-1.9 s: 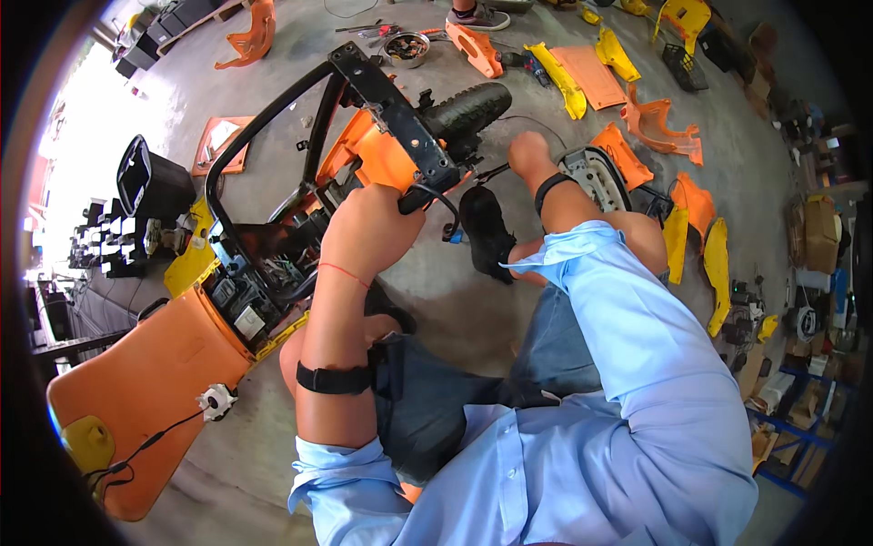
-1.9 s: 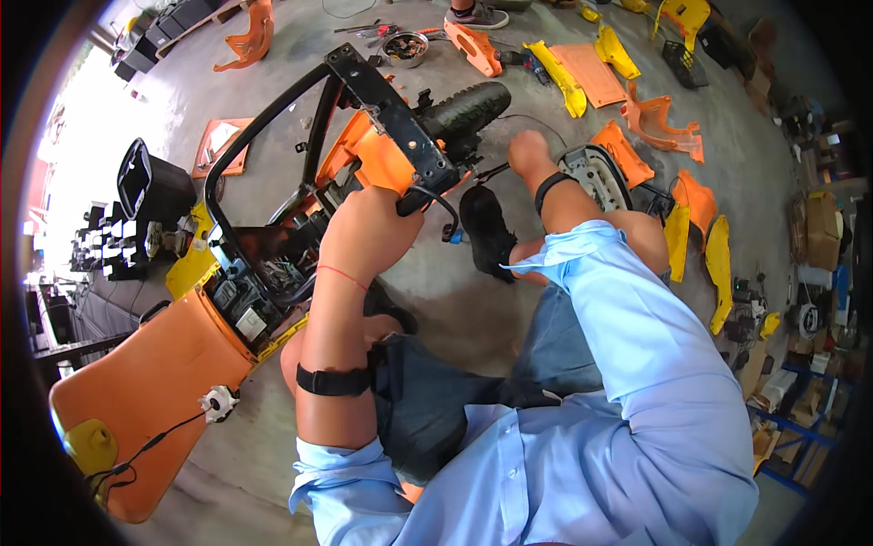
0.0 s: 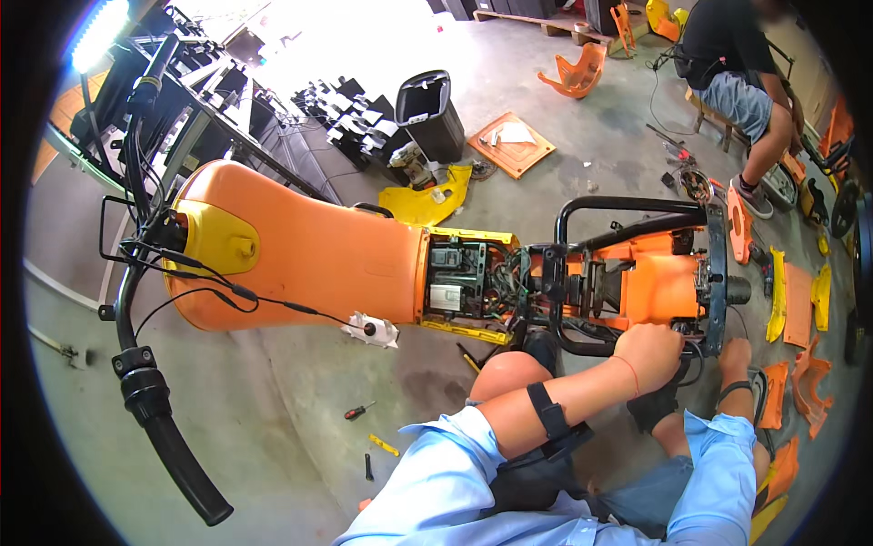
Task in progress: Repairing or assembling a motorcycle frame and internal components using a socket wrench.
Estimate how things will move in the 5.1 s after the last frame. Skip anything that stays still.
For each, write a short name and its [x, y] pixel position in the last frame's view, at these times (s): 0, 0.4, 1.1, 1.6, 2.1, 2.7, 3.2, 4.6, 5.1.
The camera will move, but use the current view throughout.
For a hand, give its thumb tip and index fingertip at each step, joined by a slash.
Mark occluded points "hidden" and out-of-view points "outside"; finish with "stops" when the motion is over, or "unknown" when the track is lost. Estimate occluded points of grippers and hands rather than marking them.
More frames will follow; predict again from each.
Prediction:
ratchet socket wrench with red grip: hidden hidden [687, 337] [593, 412] [621, 441] [657, 448] [622, 459] [614, 460] [615, 456]
left hand: [668, 357]/[661, 357] [668, 368]/[659, 359] [660, 333]/[643, 323] [666, 319]/[652, 304] [667, 307]/[659, 288] [667, 306]/[665, 286] [660, 311]/[651, 296] unknown
right hand: [725, 348]/[727, 350] [724, 347]/[726, 352] [695, 353]/[697, 350] [608, 427]/[608, 423] [632, 459]/[634, 453] [663, 469]/[665, 467] [636, 480]/[638, 470] [616, 476]/[615, 476] [619, 476]/[618, 475]

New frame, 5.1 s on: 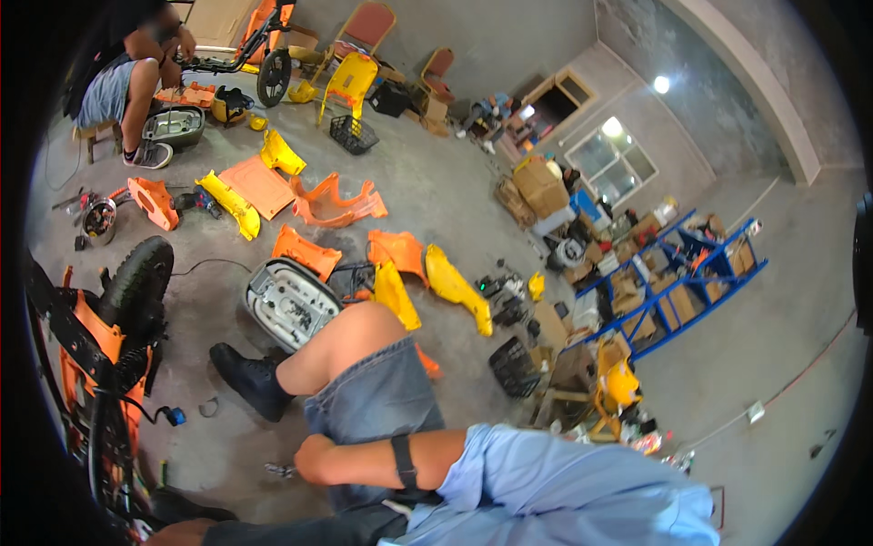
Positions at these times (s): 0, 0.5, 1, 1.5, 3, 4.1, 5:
ratchet socket wrench with red grip: [288, 471] [284, 466] [291, 458] [256, 399] [183, 340] stops
right hand: [312, 470]/[314, 468] [311, 468]/[308, 465] [312, 453]/[317, 452] [285, 387]/[284, 380] [201, 335]/[199, 335] [198, 322]/[198, 313] [198, 326]/[199, 322]

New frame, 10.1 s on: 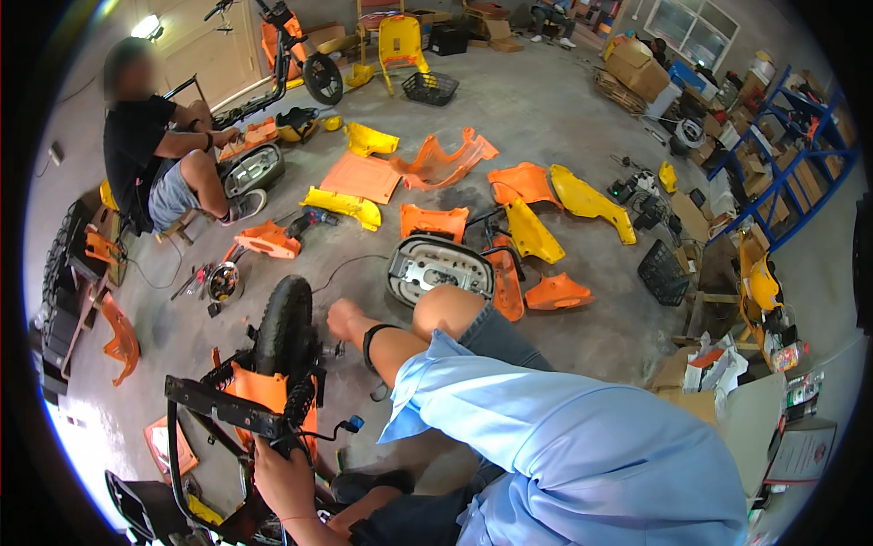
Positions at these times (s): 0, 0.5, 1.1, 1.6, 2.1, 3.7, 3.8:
ratchet socket wrench with red grip: [340, 345] [343, 342] [350, 333] [350, 332] [348, 332] [387, 351] [388, 353]
left hand: [287, 451]/[261, 434] [293, 449]/[273, 441] [305, 445]/[299, 455] [310, 450]/[305, 458] [303, 447]/[299, 456] [278, 450]/[247, 431] [272, 450]/[243, 432]
right hand: [342, 330]/[344, 328] [344, 323]/[348, 324] [354, 318]/[359, 317] [356, 315]/[359, 313] [352, 315]/[356, 313] [420, 327]/[417, 325] [422, 327]/[419, 325]

